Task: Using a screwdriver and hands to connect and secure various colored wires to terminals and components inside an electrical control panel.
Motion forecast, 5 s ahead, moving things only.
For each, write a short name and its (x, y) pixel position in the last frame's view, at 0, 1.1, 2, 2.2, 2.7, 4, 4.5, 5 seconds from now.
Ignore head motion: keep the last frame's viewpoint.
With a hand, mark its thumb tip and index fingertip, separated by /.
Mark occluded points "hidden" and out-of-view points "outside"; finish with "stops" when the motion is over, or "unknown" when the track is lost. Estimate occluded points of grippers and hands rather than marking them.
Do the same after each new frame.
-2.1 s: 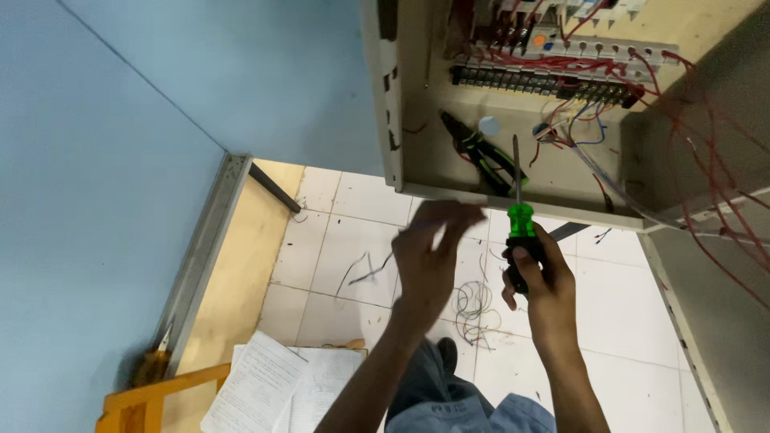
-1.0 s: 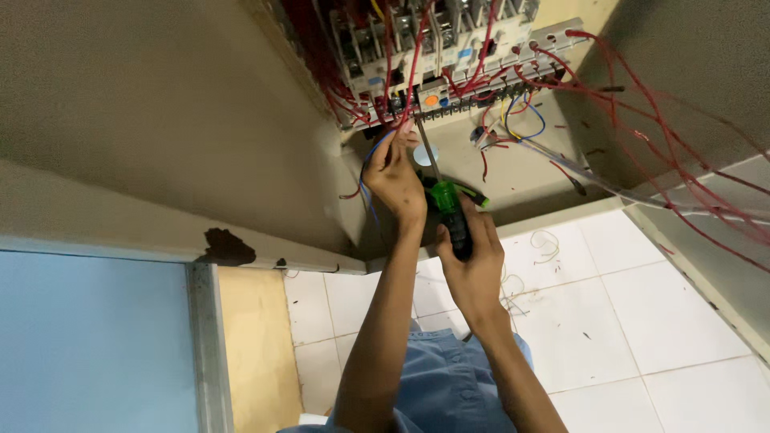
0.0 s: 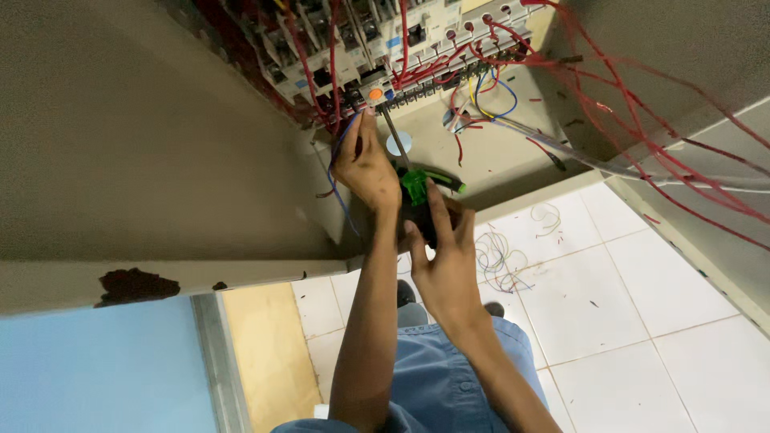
green and black screwdriver: (414, 184) (421, 179) (418, 179) (414, 177) (406, 179) (402, 184) (423, 175) (433, 174)
long blue wire: (331, 174) (336, 172) (342, 183) (343, 184) (346, 190) (341, 179) stops
left hand: (375, 110)/(364, 112) (369, 112)/(364, 106) (374, 123)/(370, 111) (376, 120)/(376, 115) (370, 121)/(372, 113) (364, 122)/(372, 103) (370, 115)/(377, 105) (372, 115)/(374, 106)
right hand: (414, 223)/(429, 182) (413, 214)/(444, 176) (423, 209)/(439, 171) (419, 217)/(417, 178) (408, 215)/(414, 172) (427, 210)/(422, 199) (445, 203)/(454, 166) (438, 212)/(469, 186)

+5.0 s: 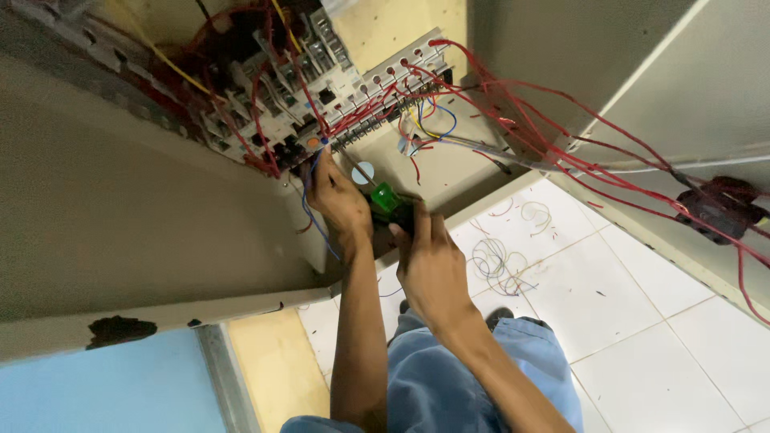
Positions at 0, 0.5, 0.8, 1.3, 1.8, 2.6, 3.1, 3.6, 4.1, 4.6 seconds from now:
green and black screwdriver: (383, 196) (383, 200) (377, 202) (368, 210) (385, 198) (377, 198) (380, 195) (380, 194) (377, 199) (379, 201)
long blue wire: (309, 214) (319, 213) (323, 220) (320, 226) (311, 226) (313, 223) (306, 222) (308, 221) (312, 217) (313, 169)
left hand: (327, 153)/(328, 145) (329, 148)/(333, 146) (335, 149)/(350, 149) (332, 153)/(353, 160) (332, 157)/(344, 158) (334, 152)/(336, 145) (333, 154)/(344, 155) (334, 156)/(342, 154) (332, 156)/(332, 148) (338, 152)/(338, 146)
right hand: (392, 229)/(416, 201) (396, 237)/(411, 216) (393, 218)/(405, 219) (387, 234)/(394, 223) (399, 230)/(420, 187) (379, 231)/(408, 208) (417, 195)/(410, 208) (394, 229)/(410, 201) (375, 239)/(397, 208) (410, 201)/(383, 226)

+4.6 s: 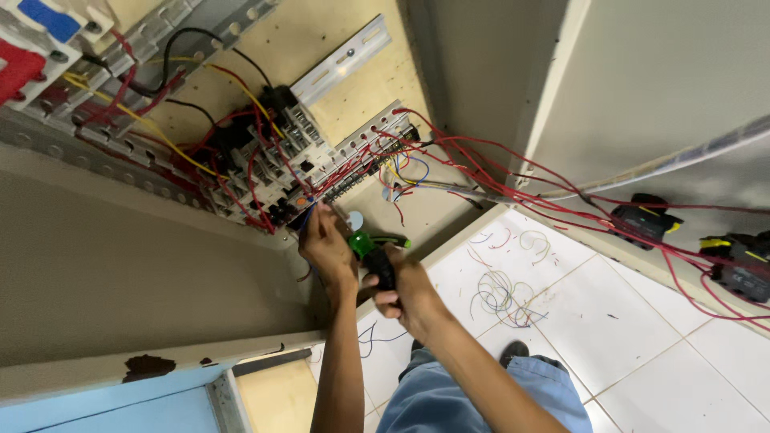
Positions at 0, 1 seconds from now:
long blue wire: (303, 221) (297, 256)
left hand: (324, 205)/(324, 199) (345, 218)/(356, 213)
right hand: (386, 240)/(365, 264) (358, 255)/(359, 253)

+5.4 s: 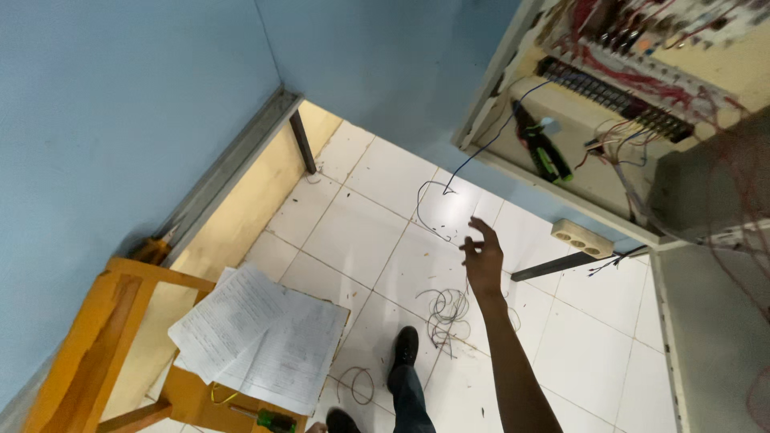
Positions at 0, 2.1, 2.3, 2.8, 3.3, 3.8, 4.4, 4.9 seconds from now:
short blue wire: hidden (402, 338) (397, 382) (423, 427) (568, 204) (637, 89) (630, 80) (627, 73)
left hand: (333, 405)/(341, 405) (372, 421)/(356, 408) (403, 423)/(399, 389) outside/(405, 428) (511, 225)/(512, 237) (580, 93)/(588, 98) (560, 95)/(568, 94) (573, 100)/(582, 103)
right hand: (466, 241)/(470, 220) (416, 361)/(414, 365) (400, 378)/(398, 378) outside/(439, 422) (665, 212)/(650, 233) (637, 200)/(669, 175) (669, 120)/(673, 122) (664, 127)/(663, 123)

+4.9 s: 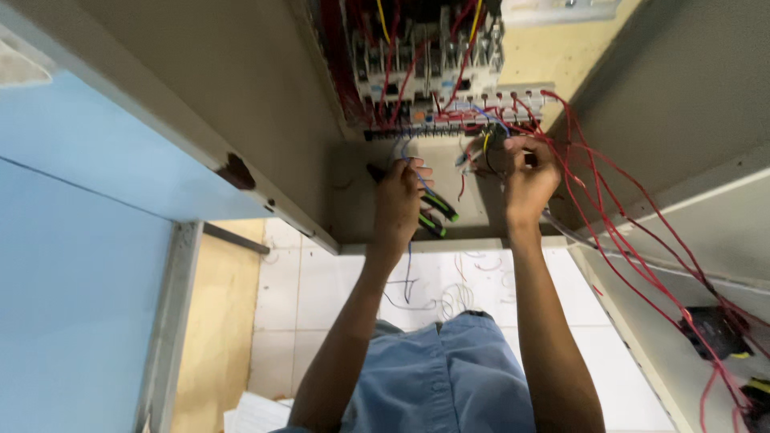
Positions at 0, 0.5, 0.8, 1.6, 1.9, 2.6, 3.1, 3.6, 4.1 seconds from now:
short blue wire: (448, 112) (407, 329) outside outside outside outside outside outside outside
left hand: (411, 168)/(423, 160) (382, 402)/(391, 395) outside outside outside outside outside outside outside
right hand: (514, 140)/(510, 141) (458, 320)/(457, 316) (441, 403)/(437, 400) outside outside outside outside outside outside

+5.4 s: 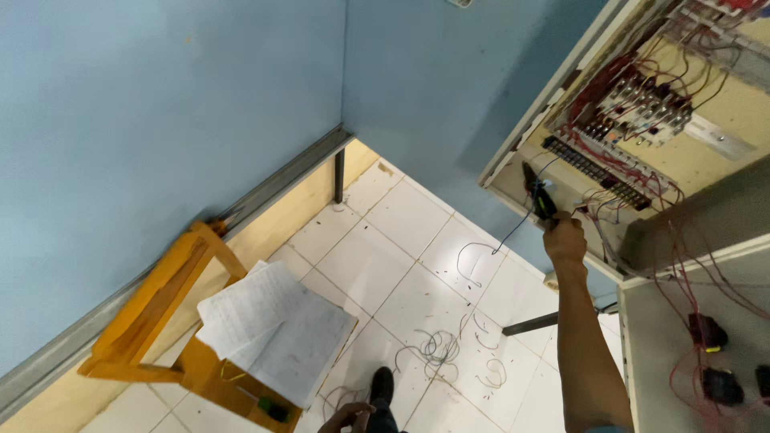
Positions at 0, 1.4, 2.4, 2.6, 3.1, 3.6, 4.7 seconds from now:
black and green wire stripper pliers: (540, 197) (464, 366) (483, 357) (488, 364) (533, 370) (562, 384) (588, 405)
short blue wire: hidden (452, 299) (457, 330) (477, 301) (535, 352) (568, 364) (592, 356)
left hand: (371, 400)/(378, 396) (455, 327)/(452, 323) (456, 326)/(461, 330) (480, 321)/(480, 323) (537, 338)/(533, 351) (559, 352)/(555, 363) (605, 354)/(609, 358)
right hand: (551, 223)/(554, 221) (441, 405)/(440, 364) (468, 381)/(461, 364) (469, 388)/(469, 343) (536, 386)/(532, 368) (577, 392)/(572, 387) (586, 416)/(580, 376)

